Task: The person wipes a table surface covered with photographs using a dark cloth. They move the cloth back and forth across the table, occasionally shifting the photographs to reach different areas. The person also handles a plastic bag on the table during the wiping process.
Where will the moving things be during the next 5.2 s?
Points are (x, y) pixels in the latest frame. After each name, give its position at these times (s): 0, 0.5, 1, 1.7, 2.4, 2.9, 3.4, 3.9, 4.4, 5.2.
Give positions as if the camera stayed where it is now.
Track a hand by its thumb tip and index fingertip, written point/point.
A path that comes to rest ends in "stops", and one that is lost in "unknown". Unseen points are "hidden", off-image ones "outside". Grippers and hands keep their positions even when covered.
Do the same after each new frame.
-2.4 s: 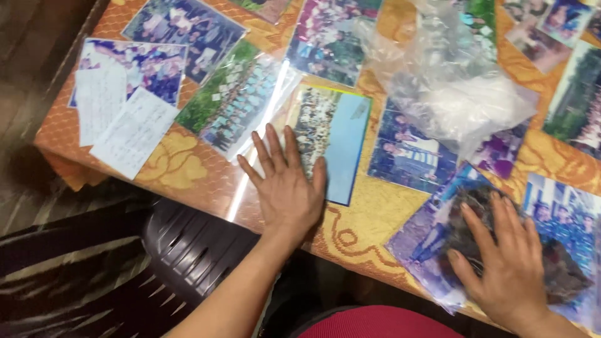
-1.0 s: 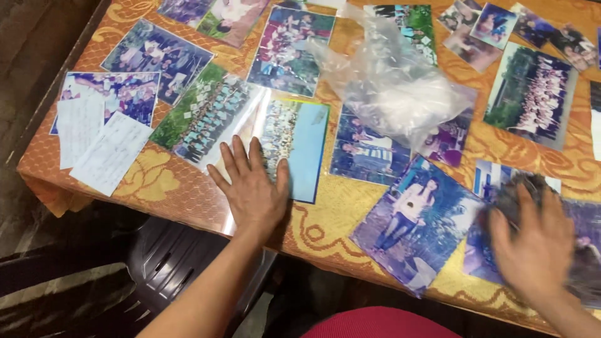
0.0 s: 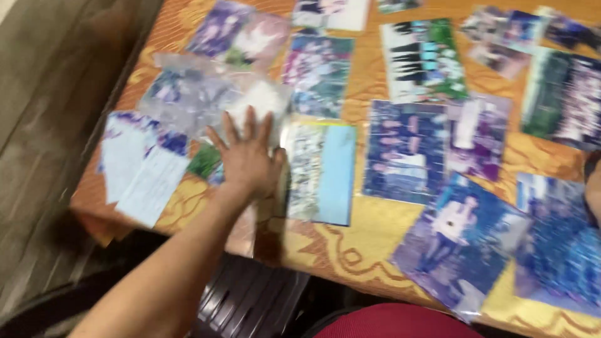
dark cloth: (387, 173) (320, 155) (434, 69) (516, 109) (488, 179) (464, 241) outside (390, 158) (340, 71) hidden
clear plastic bag with white contents: (221, 99) (139, 114) stops
left hand: (284, 155)/(272, 116) (281, 127)/(259, 100) (290, 125)/(269, 96) (299, 132)/(272, 103) (303, 128)/(274, 103) (304, 130)/(274, 104) (304, 129)/(277, 105) (294, 125)/(270, 102) (297, 118)/(263, 85) (285, 124)/(261, 102)
right hand: (551, 143)/(575, 131) (286, 186)/(277, 146) (398, 60)/(426, 41) (494, 106)/(524, 89) unknown

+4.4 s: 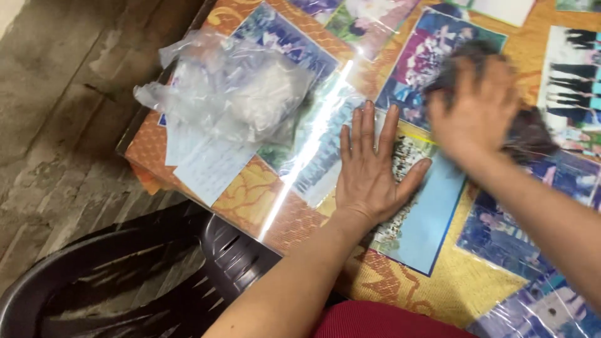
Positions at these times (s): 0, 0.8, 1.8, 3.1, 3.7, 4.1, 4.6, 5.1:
dark cloth: (490, 101) hidden (381, 205) outside (415, 254) (411, 288) (542, 290) (403, 184)
left hand: (424, 163)/(392, 108) (406, 167)/(377, 126) (413, 204)/(360, 173) outside (448, 269)/(412, 218) (425, 317)/(416, 262) (558, 323)/(544, 255) (432, 208)/(399, 153)

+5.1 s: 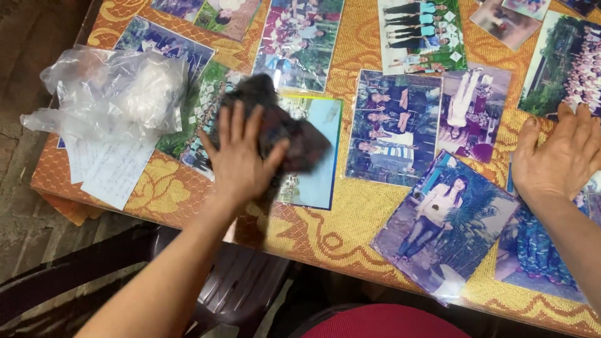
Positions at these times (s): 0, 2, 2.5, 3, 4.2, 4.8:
dark cloth: (268, 130) (544, 110) (521, 179) (460, 247) (482, 247) outside
left hand: (291, 143)/(262, 107) (334, 159)/(279, 109) (333, 164)/(279, 111) (332, 163)/(278, 107) (326, 154)/(274, 109) (580, 211)/(599, 139)
right hand: (532, 124)/(565, 105) (517, 113)/(536, 102) (459, 168)/(468, 138) (386, 264)/(385, 216) (408, 249)/(409, 210) outside

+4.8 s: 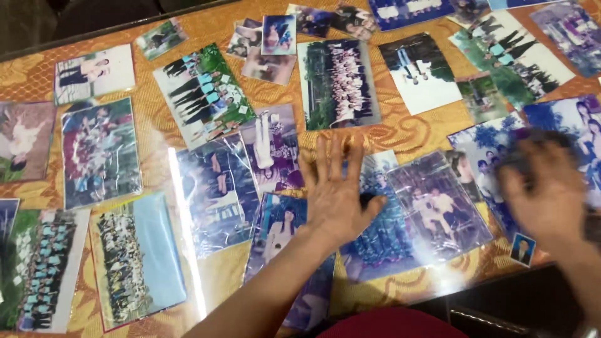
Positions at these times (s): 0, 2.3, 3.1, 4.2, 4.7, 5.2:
dark cloth: (545, 174) (541, 91) outside (382, 239) (510, 217) (322, 281)
left hand: (388, 195)/(359, 142) (491, 235)/(494, 145) (431, 207)/(422, 152) (307, 259)/(290, 218) (302, 283)/(261, 224) (331, 289)/(299, 232)
right hand: (509, 170)/(523, 142) (504, 80)/(512, 60) (597, 179)/outside (344, 241)/(352, 202) (483, 213)/(512, 194) (323, 236)/(323, 209)

